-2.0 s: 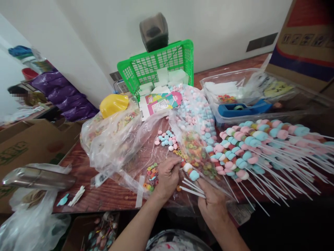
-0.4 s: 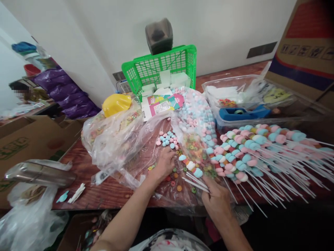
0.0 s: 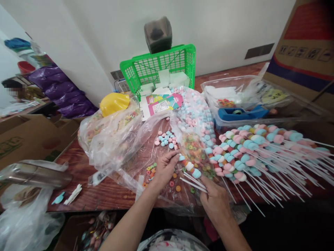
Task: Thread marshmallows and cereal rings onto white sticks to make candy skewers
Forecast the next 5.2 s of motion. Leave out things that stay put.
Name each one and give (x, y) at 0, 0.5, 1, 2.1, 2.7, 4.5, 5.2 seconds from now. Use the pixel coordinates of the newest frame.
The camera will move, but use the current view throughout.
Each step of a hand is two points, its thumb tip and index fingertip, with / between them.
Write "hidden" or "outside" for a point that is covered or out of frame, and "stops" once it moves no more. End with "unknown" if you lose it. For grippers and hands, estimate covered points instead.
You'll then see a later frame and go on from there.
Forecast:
marshmallow and cereal skewer: (193, 169) (191, 173) (192, 172) hidden (205, 185) hidden hidden
bunch of white sticks: (195, 183) (193, 187) (193, 187) hidden (329, 172) (229, 183) (196, 189)
left hand: (181, 157)/(182, 153) (182, 163)/(184, 158) (181, 157)/(183, 154) (174, 164)/(179, 159) (174, 175)/(177, 174) (171, 166)/(173, 170) (160, 146)/(160, 147)
right hand: (208, 187)/(197, 176) (206, 191)/(193, 181) (206, 191)/(193, 176) (298, 142)/(287, 140) (300, 170)/(295, 150) (205, 179)/(202, 173) (194, 188)/(188, 183)

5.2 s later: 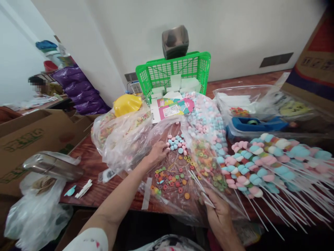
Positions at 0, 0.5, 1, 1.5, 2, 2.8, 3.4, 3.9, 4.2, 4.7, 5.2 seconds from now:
bunch of white sticks: (207, 198) (223, 200) (214, 204) (206, 220) (203, 216) (213, 213) (222, 213) (238, 197) (231, 197) (215, 205) (206, 218)
marshmallow and cereal skewer: hidden (201, 179) (199, 179) (194, 186) (195, 184) (198, 189) (206, 190) (219, 179) (214, 178) (206, 182) (203, 188)
blue and pink marshmallow: hidden hidden hidden (181, 169) (185, 167) (189, 175) (209, 194) (220, 180) (215, 179) (207, 183) (203, 189)
yellow cereal ring: hidden hidden hidden hidden hidden hidden hidden hidden hidden (191, 164) (189, 172)
left hand: (169, 149)/(169, 151) (182, 151)/(184, 154) (184, 158)/(185, 148) (183, 173)/(176, 160) (186, 173)/(181, 161) (189, 180)/(192, 176) (203, 204)/(221, 199) (186, 158)/(190, 160) (186, 159)/(190, 160) (192, 166)/(193, 164) (190, 175)/(188, 171)
right hand: (204, 197)/(198, 190) (207, 194)/(203, 189) (209, 196)/(205, 187) (206, 204)/(201, 193) (208, 204)/(200, 193) (206, 205)/(198, 203) (210, 203)/(203, 200) (220, 190)/(218, 201) (217, 191)/(217, 204) (214, 197)/(208, 190) (213, 202)/(204, 192)

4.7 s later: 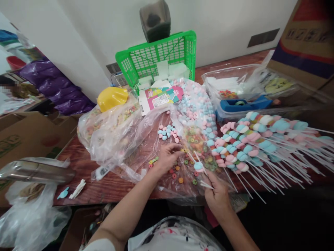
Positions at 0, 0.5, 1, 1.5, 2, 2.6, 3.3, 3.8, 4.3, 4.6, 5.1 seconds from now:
bunch of white sticks: (206, 185) (198, 198) (196, 204) (194, 203) (200, 199) (207, 203) (208, 190) stops
marshmallow and cereal skewer: (198, 166) (194, 171) (192, 174) (191, 178) (188, 178) (191, 179) (196, 168) stops
blue and pink marshmallow: (199, 167) (195, 173) (193, 175) (193, 178) (189, 178) (194, 181) (197, 171) stops
yellow cereal ring: (183, 151) (179, 158) (179, 159) (178, 163) (176, 167) (185, 167) (194, 167) stops
left hand: (184, 153)/(184, 151) (181, 161)/(178, 158) (180, 161)/(178, 160) (178, 169)/(179, 171) (176, 174)/(179, 174) (189, 177)/(187, 156) (173, 141)/(175, 145) (174, 141)/(175, 144) (178, 154)/(180, 156) (177, 150)/(177, 151) (176, 154)/(178, 153)
right hand: (205, 178)/(199, 173) (204, 183)/(196, 176) (204, 186)/(195, 181) (206, 187)/(196, 183) (197, 188)/(190, 184) (197, 188)/(191, 185) (204, 180)/(197, 172) stops

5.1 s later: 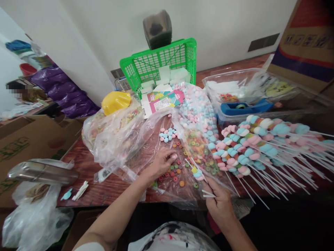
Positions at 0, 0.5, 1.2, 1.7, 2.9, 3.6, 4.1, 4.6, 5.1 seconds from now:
bunch of white sticks: (208, 195) (206, 203) (202, 205) (204, 201) (208, 201) (219, 193) (217, 191) (198, 198) (202, 204)
marshmallow and cereal skewer: (197, 173) (194, 177) (195, 176) (194, 176) (194, 179) (205, 171) (203, 170) (191, 177) (189, 181)
blue and pink marshmallow: (198, 175) (196, 179) (197, 178) (197, 178) (196, 180) (207, 175) (205, 175) (194, 180) (193, 183)
pink marshmallow: (174, 156) (177, 163) (180, 161) (181, 163) (184, 168) (202, 165) (200, 165) (187, 172) (185, 175)
left hand: (177, 157)/(178, 156) (181, 167)/(177, 159) (185, 166)/(179, 156) (185, 166)/(183, 164) (184, 170)/(188, 162) (177, 157)/(178, 146) (182, 152)/(184, 153) (176, 168)/(178, 167) (179, 170)/(183, 170)
right hand: (204, 184)/(198, 177) (203, 187)/(197, 179) (205, 187)/(197, 178) (204, 188)/(197, 183) (202, 190)/(196, 190) (210, 184)/(205, 182) (209, 185)/(205, 182) (201, 188)/(196, 182) (201, 190)/(195, 187)

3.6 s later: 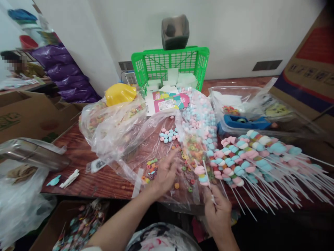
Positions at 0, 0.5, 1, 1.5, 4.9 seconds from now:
bunch of white sticks: (213, 199) (211, 197) (192, 202) (196, 207) hidden
marshmallow and cereal skewer: (202, 176) (200, 175) (188, 180) (186, 183) hidden
blue and pink marshmallow: (204, 180) (201, 179) (190, 183) (189, 186) hidden
pink marshmallow: (199, 170) (197, 170) (184, 175) (182, 177) hidden
left hand: (177, 158)/(179, 148) (180, 154)/(182, 155) (175, 169)/(177, 169) (179, 171)/(182, 172) (165, 135)/(166, 135)
right hand: (205, 189)/(201, 187) (204, 190)/(200, 186) (196, 192)/(191, 186) (196, 194)/(190, 190) unknown

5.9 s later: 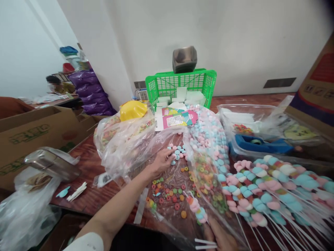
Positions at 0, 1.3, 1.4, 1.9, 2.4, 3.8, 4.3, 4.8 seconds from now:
bunch of white sticks: hidden outside outside outside (212, 248) (236, 228) (278, 219) (265, 222)
marshmallow and cereal skewer: hidden (202, 215) (201, 216) (200, 214) (200, 215) (229, 186) (264, 185) hidden
pastel marshmallow: hidden (188, 192) (189, 193) (190, 192) (194, 197) (218, 166) hidden hidden
left hand: (176, 157)/(178, 154) (188, 197)/(190, 191) (187, 199)/(192, 196) (188, 203)/(196, 199) (192, 193)/(193, 189) (190, 168)/(198, 171) (187, 196)/(187, 195) (189, 216)/(193, 220)

